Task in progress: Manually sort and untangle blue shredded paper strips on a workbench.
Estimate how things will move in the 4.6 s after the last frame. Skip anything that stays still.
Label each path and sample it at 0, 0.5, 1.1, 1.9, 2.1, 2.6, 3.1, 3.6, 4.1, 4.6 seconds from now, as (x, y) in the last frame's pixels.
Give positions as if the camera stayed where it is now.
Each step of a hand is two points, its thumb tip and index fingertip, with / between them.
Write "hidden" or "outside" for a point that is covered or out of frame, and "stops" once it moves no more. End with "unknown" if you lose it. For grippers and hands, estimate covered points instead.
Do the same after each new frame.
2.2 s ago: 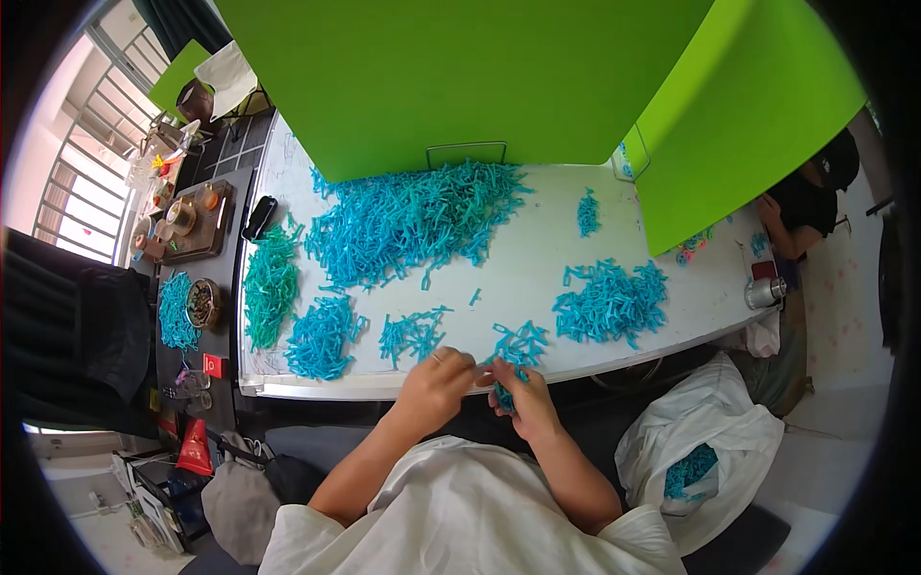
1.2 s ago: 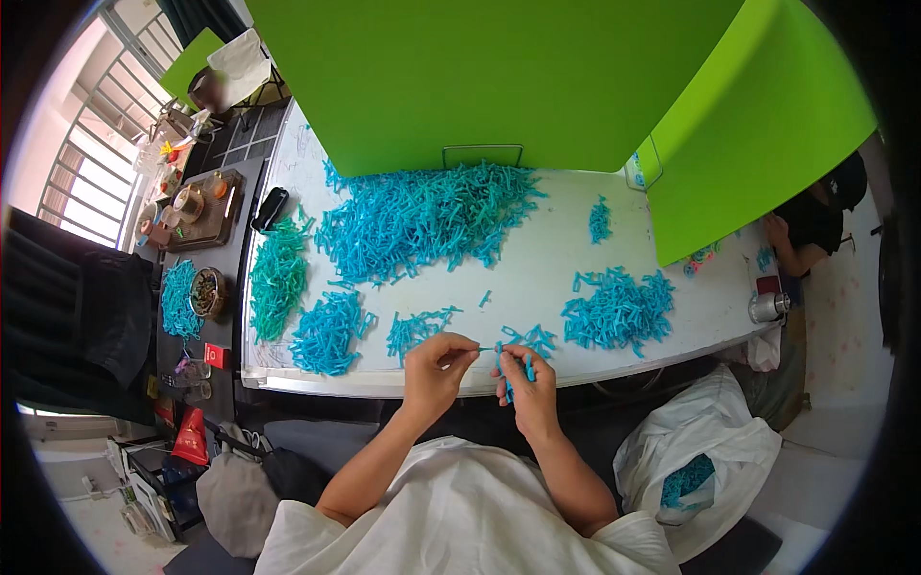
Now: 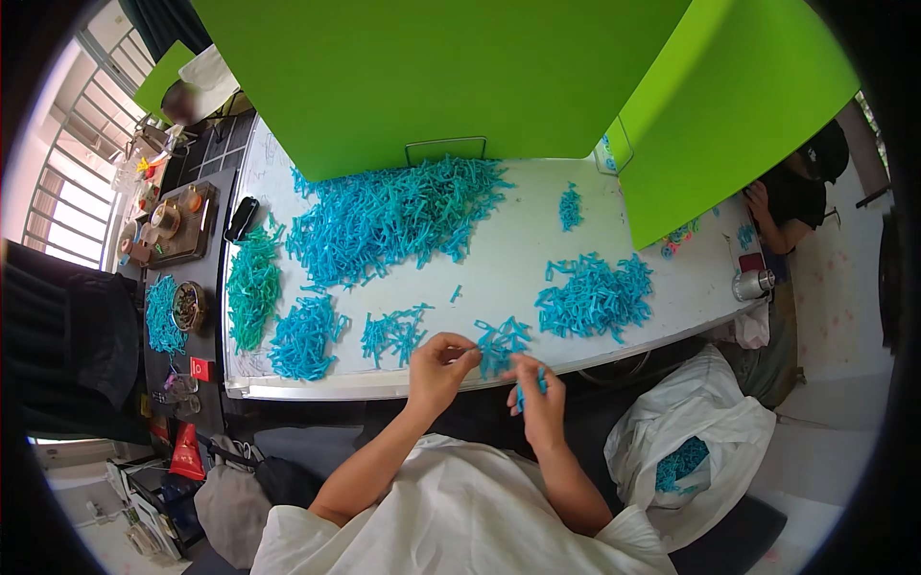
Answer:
handful of blue strips: (528, 390) (505, 399) (515, 378) (512, 383) (510, 384) (504, 382) (505, 387) (509, 392) (504, 394) (501, 393)
single blue strip: hidden hidden hidden (405, 283) (402, 303) (381, 292) hidden hidden hidden hidden
left hand: (473, 353)/(469, 350) (511, 370)/(515, 359) (463, 291)/(460, 270) (406, 289)/(404, 279) (400, 310)/(405, 298) (368, 301)/(371, 292) (412, 309)/(413, 303) (424, 302)/(427, 286) (417, 278)/(418, 271) (406, 271)/(401, 270)
right hand: (517, 365)/(507, 362) (530, 353)/(488, 382) (500, 365)/(497, 357) (496, 375)/(495, 368) (496, 378)/(495, 371) (489, 379)/(488, 370) (491, 381)/(489, 373) (495, 385)/(495, 378) (490, 386)/(488, 379) (484, 387)/(483, 379)

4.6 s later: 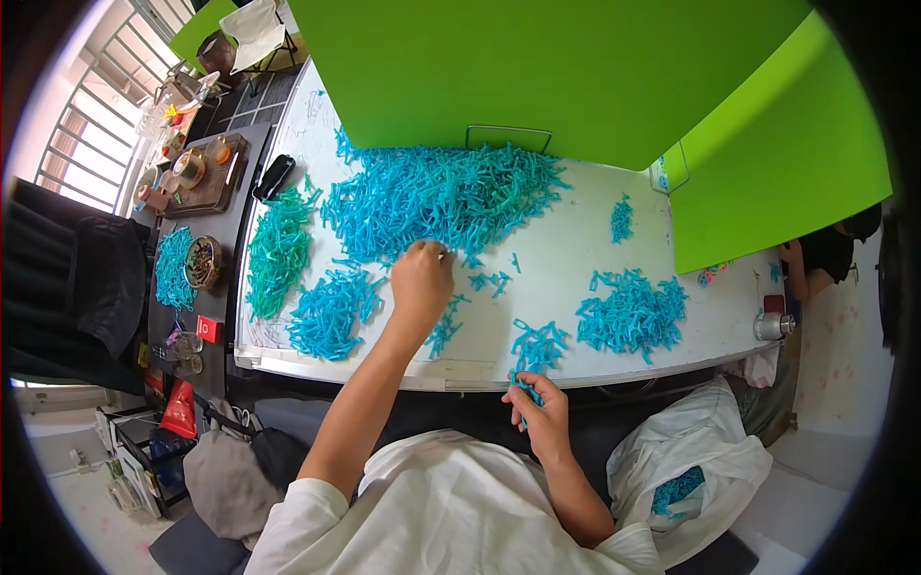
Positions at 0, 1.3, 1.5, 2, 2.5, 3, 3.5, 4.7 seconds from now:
handful of blue strips: (528, 398) (517, 400) (517, 406) (519, 400) (568, 374) (560, 392) (509, 391) (531, 399)
left hand: (448, 258)/(443, 256) (491, 371)/(491, 366) (489, 373)/(488, 366) (488, 377)/(487, 373) (499, 288)/(493, 287) (508, 272)/(500, 271) (293, 248)/(286, 247) (500, 369)/(506, 360)
right hand: (513, 390)/(512, 381) (511, 378)/(505, 373) (516, 376)/(508, 373) (508, 381)/(504, 378) (551, 356)/(559, 346) (564, 358)/(557, 349) (520, 369)/(499, 358) (509, 395)/(513, 388)

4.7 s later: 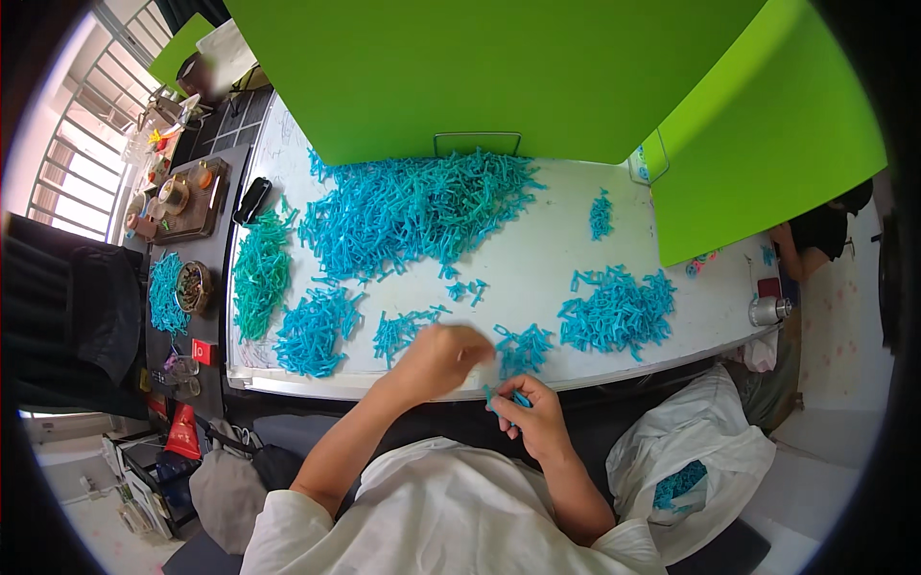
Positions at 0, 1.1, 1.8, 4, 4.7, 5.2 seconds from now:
handful of blue strips: (517, 405) (522, 400) (533, 402) (521, 407) (464, 387) (477, 387)
small tangle of blue strips: hidden hidden hidden (422, 310) (415, 354) (285, 327)
left hand: (482, 377)/(488, 368) (460, 323)/(460, 307) (535, 247)/(528, 211) (418, 304)/(419, 304) (408, 352)/(409, 346) (282, 336)/(283, 324)
right hand: (493, 402)/(498, 395) (509, 393)/(510, 387) (521, 392)/(519, 387) (511, 396)/(510, 390) (432, 380)/(436, 375) (453, 344)/(460, 333)

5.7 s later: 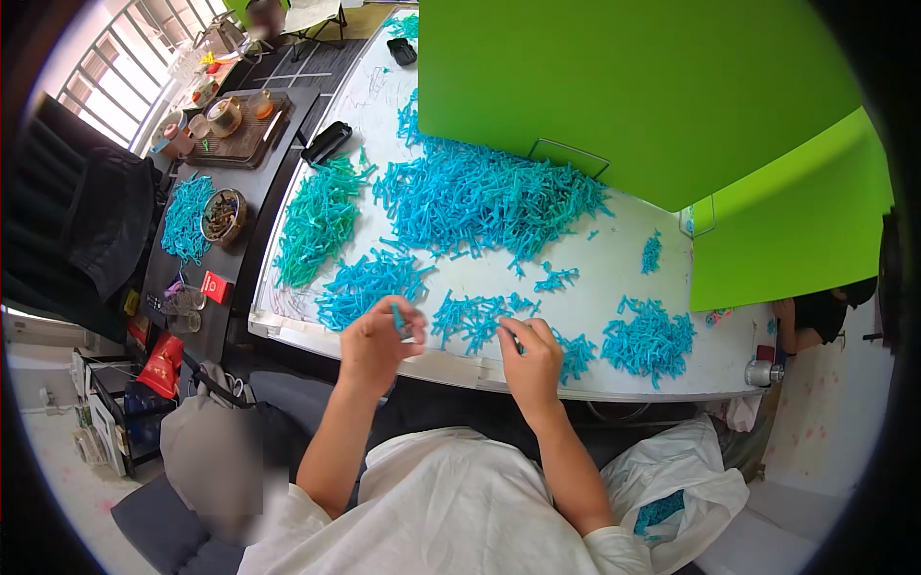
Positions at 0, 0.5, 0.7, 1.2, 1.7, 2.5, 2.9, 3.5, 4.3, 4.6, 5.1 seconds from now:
handful of blue strips: (540, 385) (555, 387) (552, 391) (559, 398) (558, 403) (558, 410) (558, 404) (549, 406) (537, 405) (538, 388) (532, 376)
single blue strip: hidden hidden hidden hidden hidden hidden hidden hidden (475, 269) (472, 286) (504, 346)
left hand: (394, 314)/(408, 305) (478, 327)/(486, 319) (476, 326)/(481, 319) (353, 218)/(357, 209) (360, 218)/(364, 204) (513, 327)/(517, 324) (494, 318)/(497, 315) (497, 274)/(499, 266) (470, 273)/(466, 268) (465, 291)/(462, 287) (490, 347)/(486, 343)
right hand: (504, 332)/(508, 322) (538, 370)/(542, 361) (537, 377)/(540, 369) (545, 385)/(547, 379) (536, 397)/(540, 381) (561, 392)/(555, 395) (563, 385)/(556, 387) (550, 388)/(544, 387) (536, 385)/(529, 383) (528, 372)/(524, 369) (516, 361)/(512, 357)

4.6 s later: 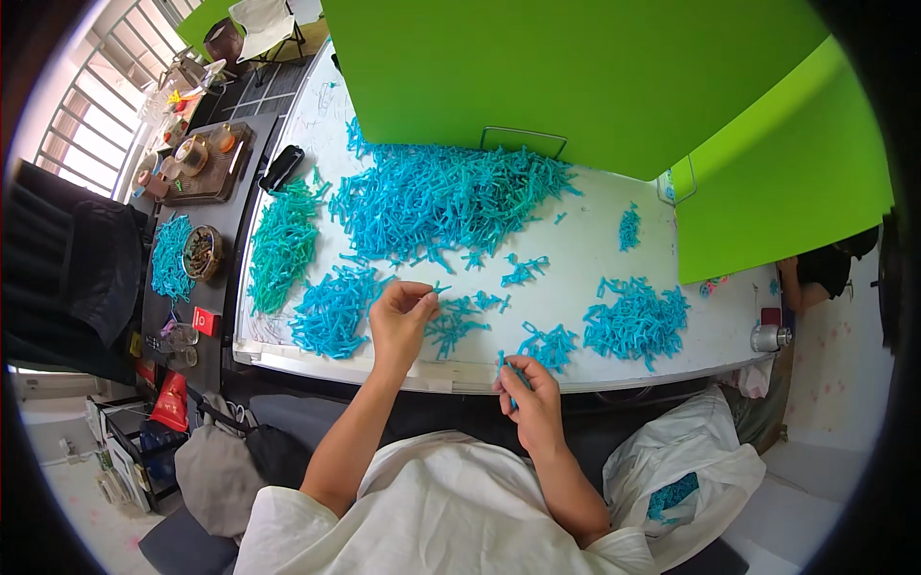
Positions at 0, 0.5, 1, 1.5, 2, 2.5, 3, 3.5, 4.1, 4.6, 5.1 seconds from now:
handful of blue strips: (517, 387) (507, 375) (510, 379) (504, 392) (578, 372) (572, 399) (545, 411) (541, 410) (529, 414) stops
single blue strip: (440, 289) (475, 348) (482, 354) (479, 371) hidden hidden hidden hidden hidden hidden hidden
left hand: (433, 295)/(430, 291) (461, 350)/(457, 346) (464, 359)/(459, 354) (471, 373)/(463, 373) (450, 296)/(443, 289) (435, 280)/(434, 256) (473, 261)/(471, 256) (422, 263)/(426, 256) (471, 248)/(475, 246) (490, 253)/(485, 249) (418, 255)/(426, 258)
right hand: (504, 371)/(501, 368) (488, 362)/(485, 357) (492, 368)/(489, 365) (484, 384)/(482, 385) (561, 358)/(568, 350) (569, 375)/(568, 362) (542, 387)/(535, 378) (537, 388)/(530, 380) (527, 391)/(520, 385) (530, 394)/(524, 389) unknown

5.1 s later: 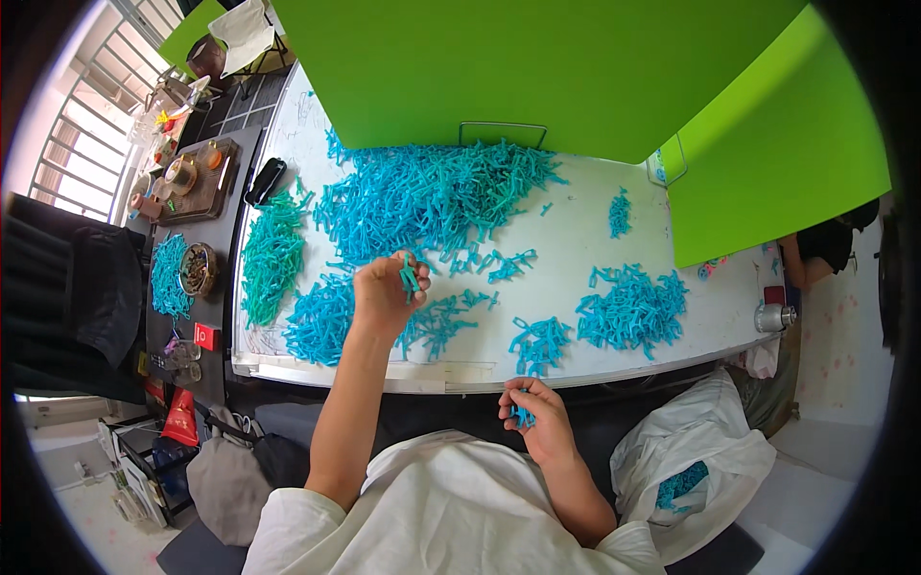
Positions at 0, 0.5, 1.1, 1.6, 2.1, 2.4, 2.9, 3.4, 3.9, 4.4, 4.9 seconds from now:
handful of blue strips: (525, 415) (523, 417) (521, 415) (519, 418) (514, 416) (514, 417) (514, 420) (502, 391) (510, 389) (514, 404) (515, 404)
small bunch of green strips: (410, 277) (446, 252) (430, 261) (409, 277) (387, 331) (367, 338) hidden hidden hidden hidden hidden
left hand: (400, 259)/(408, 261) (454, 253)/(450, 245) (446, 262)/(439, 260) (426, 277)/(423, 268) (371, 300)/(407, 304) (342, 303)/(380, 304) (270, 242)/(271, 233) (382, 331)/(390, 320) (475, 344)/(475, 332) (479, 278)/(475, 273) (486, 255)/(491, 244)

